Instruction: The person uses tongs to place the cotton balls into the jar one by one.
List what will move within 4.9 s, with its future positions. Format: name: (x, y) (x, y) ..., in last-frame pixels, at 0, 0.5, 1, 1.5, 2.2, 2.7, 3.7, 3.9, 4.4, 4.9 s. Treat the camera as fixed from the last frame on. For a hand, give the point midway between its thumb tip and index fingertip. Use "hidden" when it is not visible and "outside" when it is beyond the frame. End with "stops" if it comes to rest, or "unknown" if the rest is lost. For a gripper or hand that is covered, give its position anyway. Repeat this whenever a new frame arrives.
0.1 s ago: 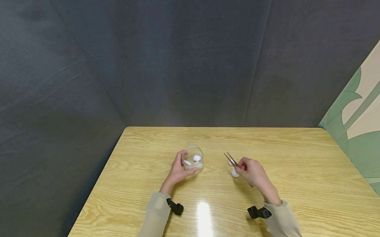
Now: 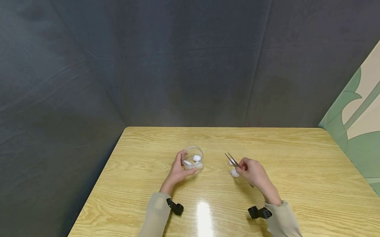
metal tweezers: (237, 167) (241, 168) (242, 171) (243, 172) (242, 174) (241, 172) (240, 168) (240, 168) (237, 169) (231, 168)
small white cotton ball: (231, 163) (231, 163) (231, 163) (231, 163) (232, 163) (231, 161) (229, 155) (228, 155) (224, 154) (218, 153)
right hand: (243, 169) (246, 170) (247, 173) (248, 175) (246, 176) (245, 174) (245, 170) (244, 170) (240, 170) (234, 169)

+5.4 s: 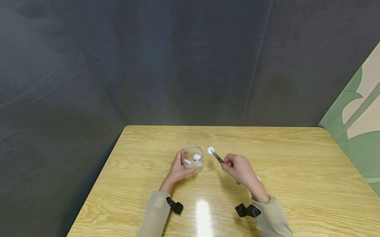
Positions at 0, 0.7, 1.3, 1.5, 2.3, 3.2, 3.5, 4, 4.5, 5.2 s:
metal tweezers: (224, 165) (213, 164) (208, 164) (208, 163) (207, 163) (218, 164) (222, 164) (230, 165) (236, 166) (244, 169)
small white cotton ball: (211, 150) (200, 150) (195, 152) (195, 152) (193, 160) hidden hidden hidden hidden hidden
right hand: (228, 166) (218, 165) (213, 166) (212, 166) (211, 166) (223, 166) (227, 167) (234, 167) (241, 168) (248, 170)

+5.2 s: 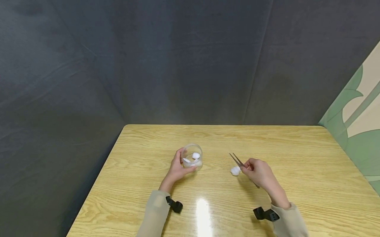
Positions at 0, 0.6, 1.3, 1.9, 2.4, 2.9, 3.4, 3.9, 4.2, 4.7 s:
metal tweezers: (243, 168) (248, 170) (252, 177) (251, 180) (250, 181) (250, 180) (250, 176) (251, 172) (250, 170) (247, 166)
large white cotton ball: (235, 171) (235, 171) (235, 171) (235, 171) (235, 171) (236, 170) (236, 165) (236, 161) (235, 158) (233, 154)
right hand: (248, 169) (252, 172) (256, 179) (254, 183) (253, 183) (253, 182) (255, 178) (255, 174) (254, 171) (252, 167)

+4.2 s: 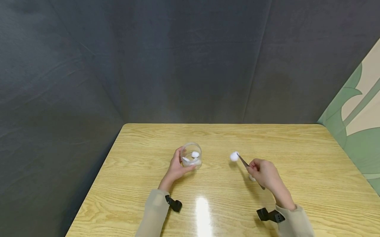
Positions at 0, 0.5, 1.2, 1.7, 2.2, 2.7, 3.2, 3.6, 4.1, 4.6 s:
metal tweezers: (249, 169) (246, 165) (241, 161) (232, 159) (221, 158) (212, 159) (208, 160) stops
large white cotton ball: (235, 157) (232, 152) (226, 148) (216, 146) (206, 146) (197, 148) (194, 152) (193, 153) (194, 156) (194, 156)
right hand: (253, 170) (251, 166) (245, 161) (235, 159) (225, 158) (216, 159) (212, 161) stops

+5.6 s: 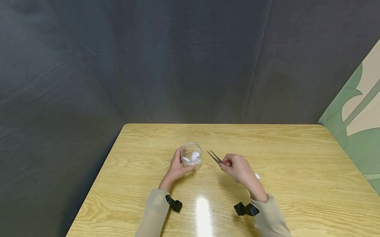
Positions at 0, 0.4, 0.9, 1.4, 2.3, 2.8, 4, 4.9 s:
metal tweezers: (221, 163) (228, 165) (235, 167) (244, 169) (256, 175) (263, 179) (269, 189) (267, 191)
right hand: (226, 166) (232, 168) (240, 170) (248, 172) (259, 178) (267, 182) (273, 190) (271, 193)

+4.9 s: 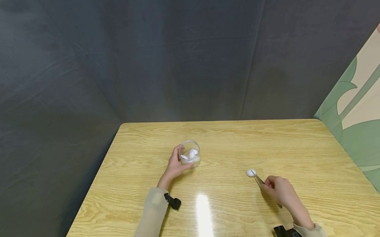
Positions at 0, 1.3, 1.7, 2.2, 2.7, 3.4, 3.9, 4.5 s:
metal tweezers: (265, 186) (255, 169) (249, 166) (241, 161) (231, 157) (217, 156) (209, 156) (204, 155)
white cotton ball: (251, 172) (241, 156) (235, 151) (227, 147) (218, 144) (203, 145) (195, 147) (190, 147)
right hand: (268, 188) (259, 171) (252, 166) (245, 161) (235, 158) (221, 158) (212, 158) (208, 157)

